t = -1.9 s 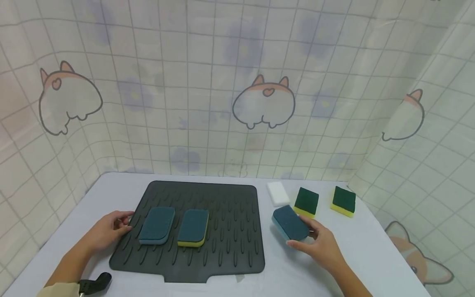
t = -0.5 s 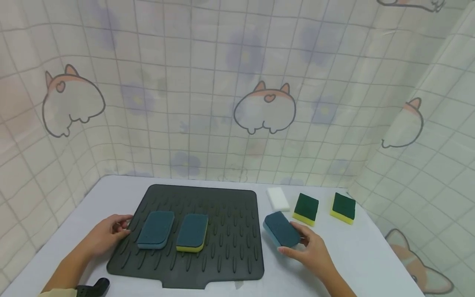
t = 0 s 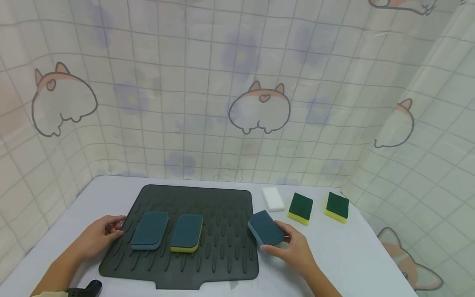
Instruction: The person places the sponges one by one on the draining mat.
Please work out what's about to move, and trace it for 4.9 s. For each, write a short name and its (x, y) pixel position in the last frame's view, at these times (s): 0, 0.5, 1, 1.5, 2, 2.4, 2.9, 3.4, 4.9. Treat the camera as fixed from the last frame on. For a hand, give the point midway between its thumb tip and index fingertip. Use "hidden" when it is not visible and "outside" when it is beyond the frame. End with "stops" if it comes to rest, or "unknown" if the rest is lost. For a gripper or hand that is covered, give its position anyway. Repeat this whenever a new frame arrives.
blue sponge with dark teal scouring top: (266, 229) (251, 226) (240, 224) (239, 224) (238, 225) (237, 227) (233, 229) stops
right hand: (266, 228) (252, 226) (242, 223) (241, 224) (241, 227) (240, 229) (239, 232) (238, 235) (259, 223)

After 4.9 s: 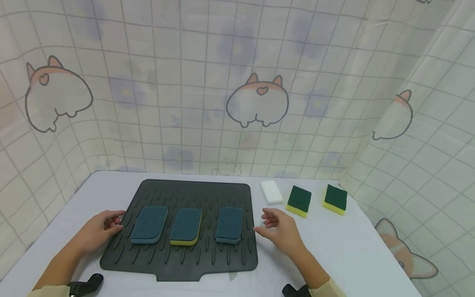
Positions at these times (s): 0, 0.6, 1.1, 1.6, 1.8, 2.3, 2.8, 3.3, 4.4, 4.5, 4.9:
right hand: (258, 217) (275, 209) (293, 201) (308, 194) (313, 192) (326, 191) (331, 194) (335, 197) stops

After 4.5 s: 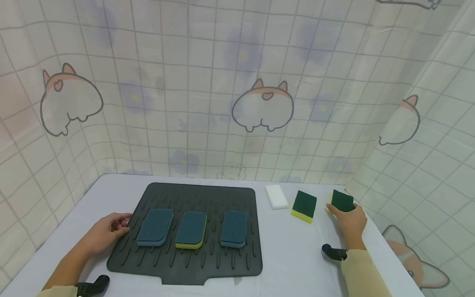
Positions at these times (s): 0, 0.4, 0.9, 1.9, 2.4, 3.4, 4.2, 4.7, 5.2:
yellow sponge with dark green scouring top: (341, 201) (341, 202) (342, 202) (341, 203) (339, 204) (337, 203) (324, 199) (315, 198) (307, 196)
right hand: (338, 203) (339, 204) (338, 204) (339, 204) (338, 206) (334, 204) (322, 200) (314, 198) (306, 196)

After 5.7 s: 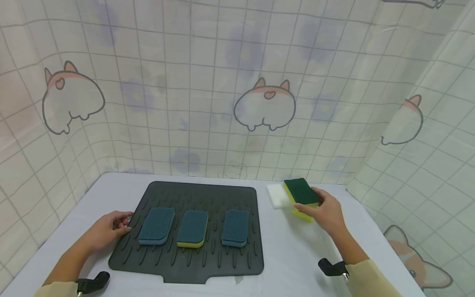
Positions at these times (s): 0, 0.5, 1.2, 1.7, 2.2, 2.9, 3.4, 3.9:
yellow sponge with dark green scouring top: (301, 193) (291, 191) (274, 193) (262, 194) (252, 194) (235, 195) (224, 195) (216, 194)
right hand: (300, 194) (291, 192) (275, 194) (264, 194) (254, 194) (237, 195) (227, 195) (220, 193)

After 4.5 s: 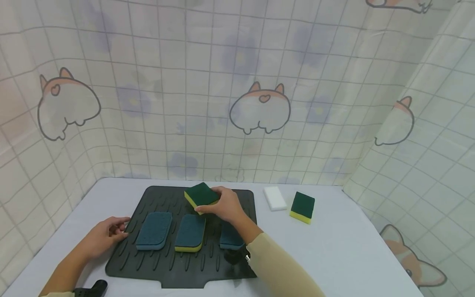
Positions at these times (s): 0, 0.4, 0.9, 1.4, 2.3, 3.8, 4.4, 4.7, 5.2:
yellow sponge with dark green scouring top: (201, 197) (199, 196) (193, 195) (187, 195) (184, 197) (178, 200) stops
right hand: (206, 197) (203, 195) (197, 194) (191, 195) (189, 197) (186, 200) stops

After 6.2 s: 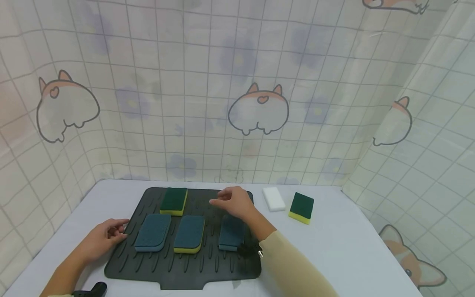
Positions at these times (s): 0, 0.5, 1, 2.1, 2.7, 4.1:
right hand: (214, 197) (230, 197) (255, 195) (296, 202) (304, 205) (299, 204)

